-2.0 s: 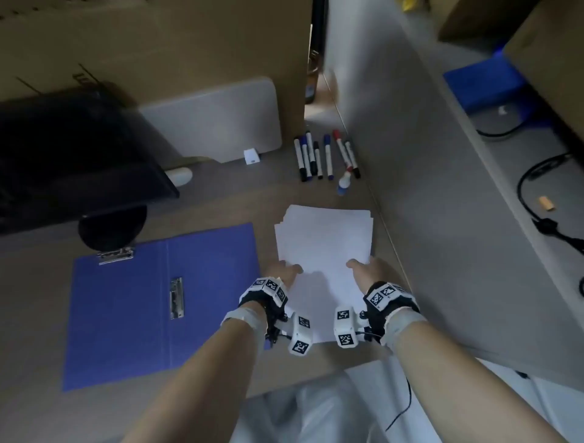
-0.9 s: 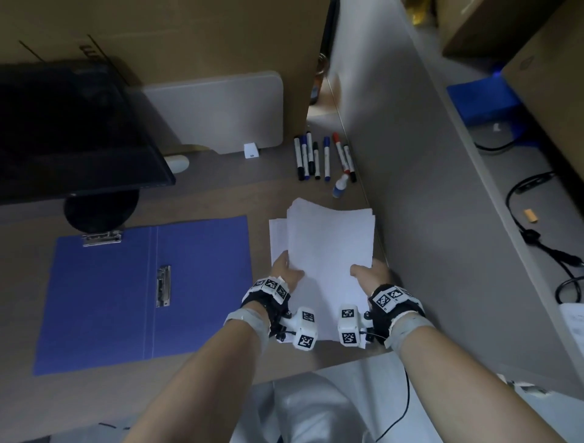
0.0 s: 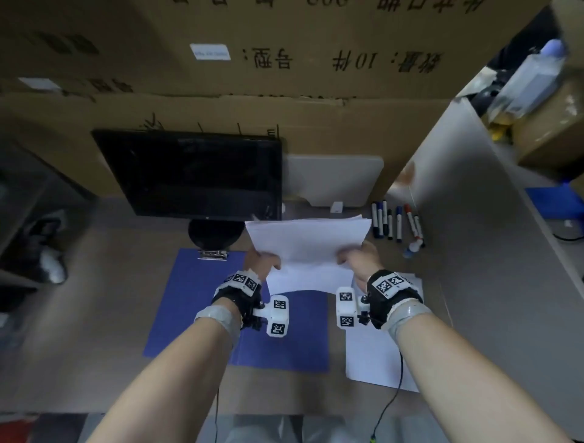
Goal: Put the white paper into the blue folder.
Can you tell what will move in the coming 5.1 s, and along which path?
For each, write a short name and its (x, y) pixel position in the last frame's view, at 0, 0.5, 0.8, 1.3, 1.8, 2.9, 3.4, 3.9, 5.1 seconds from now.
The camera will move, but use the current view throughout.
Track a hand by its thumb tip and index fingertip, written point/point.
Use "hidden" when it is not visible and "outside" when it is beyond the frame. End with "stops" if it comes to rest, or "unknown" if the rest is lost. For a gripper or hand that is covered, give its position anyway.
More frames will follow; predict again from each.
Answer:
stack of white paper: (308, 254) (294, 254) (297, 256) (300, 251) (296, 253) (297, 238) (292, 246) (296, 244) (292, 263)
left hand: (281, 265)/(277, 257) (260, 262)/(258, 241) (265, 262)/(267, 243) (268, 273)/(271, 256) (266, 265)/(266, 261) (261, 248)/(264, 238) (263, 240)/(262, 232) (270, 210)/(249, 212) (271, 256)/(261, 258)
right hand: (342, 266)/(339, 254) (326, 268)/(330, 260) (321, 264)/(337, 249) (317, 261)/(328, 253) (310, 261)/(320, 257) (318, 250)/(323, 242) (314, 249)/(320, 241) (331, 218)/(349, 223) (304, 252)/(321, 263)

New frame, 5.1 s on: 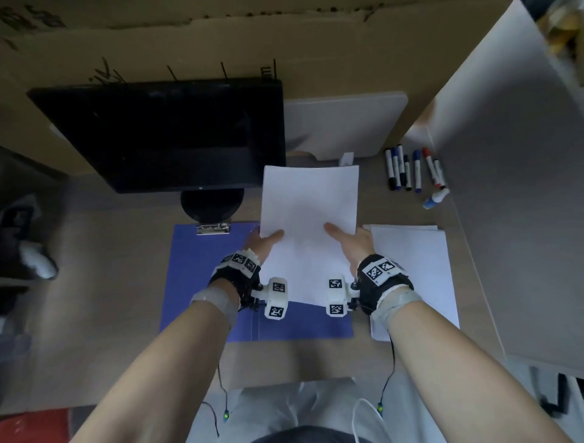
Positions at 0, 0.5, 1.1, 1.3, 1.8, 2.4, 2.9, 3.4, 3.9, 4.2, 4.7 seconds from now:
stack of white paper: (308, 234) (309, 289) (313, 286) (310, 280) (309, 281) (310, 281) (308, 282) (305, 273) stops
left hand: (283, 228)/(270, 229) (285, 285)/(269, 284) (255, 294)/(259, 294) (264, 297)/(262, 299) (265, 293)/(254, 304) (258, 237)/(262, 243) (257, 269)/(250, 264) (258, 276)/(251, 266) (257, 270)/(251, 261) (266, 267)/(267, 257) (248, 249)/(257, 257)
right hand: (322, 221)/(340, 229) (326, 291)/(338, 292) (332, 284)/(347, 287) (328, 279)/(342, 283) (326, 279)/(342, 283) (325, 278)/(343, 282) (321, 278)/(341, 283) (314, 272)/(329, 277) (314, 273)/(335, 273) (311, 271)/(331, 273) (321, 266)/(346, 264)

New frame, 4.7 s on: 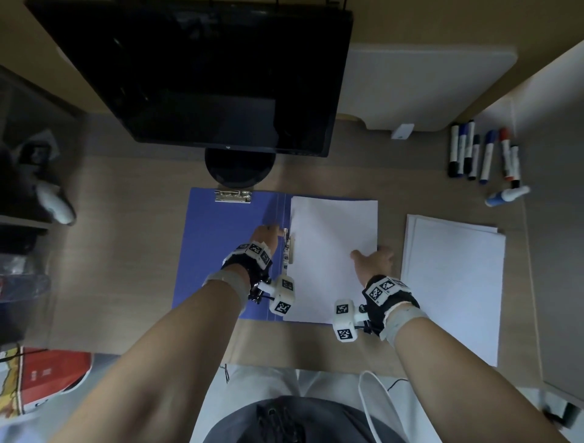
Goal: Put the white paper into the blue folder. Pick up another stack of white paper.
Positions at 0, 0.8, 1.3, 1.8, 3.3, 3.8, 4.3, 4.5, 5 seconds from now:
stack of white paper: (453, 286) (453, 286) (453, 286) (453, 286) (348, 237) (184, 211) (173, 239) (180, 243) (216, 278)
left hand: (274, 224)/(282, 234) (287, 264)/(273, 264) (286, 275)/(269, 268) (299, 245)/(294, 262) (320, 247)/(316, 243) (151, 225)/(136, 229) (141, 250)/(134, 249) (143, 244)/(143, 244) (180, 262)/(183, 259)
right hand: (353, 255)/(381, 256) (320, 268)/(319, 255) (317, 269)/(318, 255) (344, 265)/(343, 258) (392, 253)/(398, 253) (223, 229)/(224, 228) (204, 256)/(209, 249) (197, 246)/(214, 243) (238, 256)/(267, 247)

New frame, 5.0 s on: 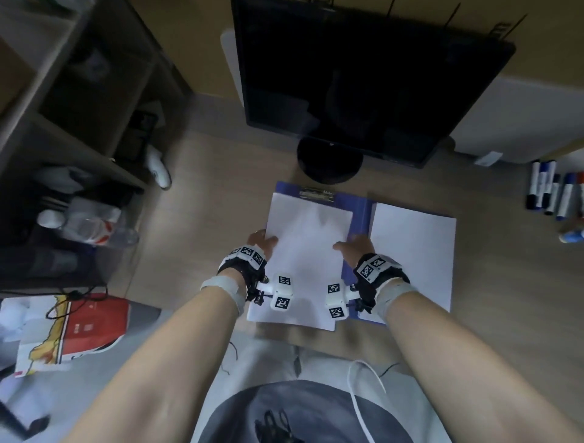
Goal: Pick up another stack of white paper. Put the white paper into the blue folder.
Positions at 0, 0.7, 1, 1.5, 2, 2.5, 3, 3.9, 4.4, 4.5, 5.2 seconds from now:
stack of white paper: (301, 261) (290, 253) (288, 254) (288, 254) (289, 254) (292, 254) (304, 251) (305, 253) (306, 254) (305, 254) (311, 244)
left hand: (276, 239)/(273, 237) (263, 230)/(259, 236) (260, 232)/(258, 237) (257, 231)/(255, 234) (258, 230)/(255, 231) (264, 229)/(263, 231) (275, 227)/(274, 229) (277, 230)/(274, 232) (278, 230)/(273, 233) (280, 230)/(278, 234) (283, 220)/(285, 226)
right hand: (328, 244)/(348, 242) (294, 206)/(305, 181) (297, 208)/(303, 184) (299, 214)/(305, 187) (303, 209)/(310, 185) (334, 216)/(349, 192) (339, 221)/(346, 232) (328, 230)/(342, 237) (326, 233)/(343, 240) (322, 234)/(334, 240) (354, 227)/(353, 230)

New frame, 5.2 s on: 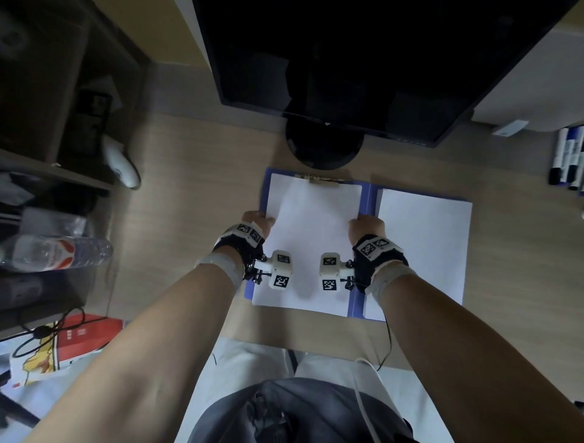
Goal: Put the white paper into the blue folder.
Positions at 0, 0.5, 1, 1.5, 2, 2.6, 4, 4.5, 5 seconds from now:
stack of white paper: (309, 243) (308, 242) (307, 242) (308, 243) (308, 243) (307, 243) (305, 243) (305, 243) (342, 266)
blue folder: (363, 248) (363, 248) (363, 248) (363, 248) (363, 248) (363, 248) (363, 248) (361, 249) (364, 262)
left hand: (275, 220)/(278, 226) (274, 217)/(275, 213) (274, 213)/(266, 203) (273, 211)/(267, 201) (274, 206)/(276, 207) (287, 222)/(281, 219) (256, 214)/(251, 215) (266, 220)/(261, 229) (324, 205)/(331, 217)
right hand: (357, 221)/(355, 223) (355, 224)/(352, 230) (353, 216)/(351, 215) (347, 211)/(349, 215) (344, 193)/(354, 184) (321, 193)/(314, 170) (304, 200)/(323, 174) (306, 230)/(325, 204) (346, 201)/(343, 203)

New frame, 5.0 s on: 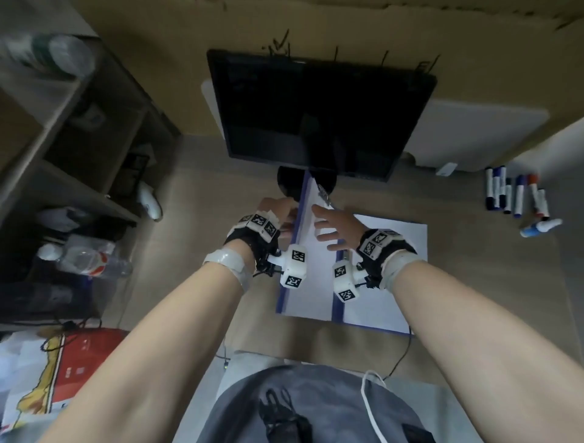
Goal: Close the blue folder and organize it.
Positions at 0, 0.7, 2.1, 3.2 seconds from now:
blue folder: (339, 269) (387, 267) (240, 257) (201, 184)
left hand: (297, 209)/(302, 217) (369, 238)/(357, 247) (205, 244)/(201, 258) (159, 222)/(155, 224)
right hand: (312, 206)/(315, 215) (431, 258)/(428, 263) (271, 253)/(277, 259) (225, 222)/(231, 224)

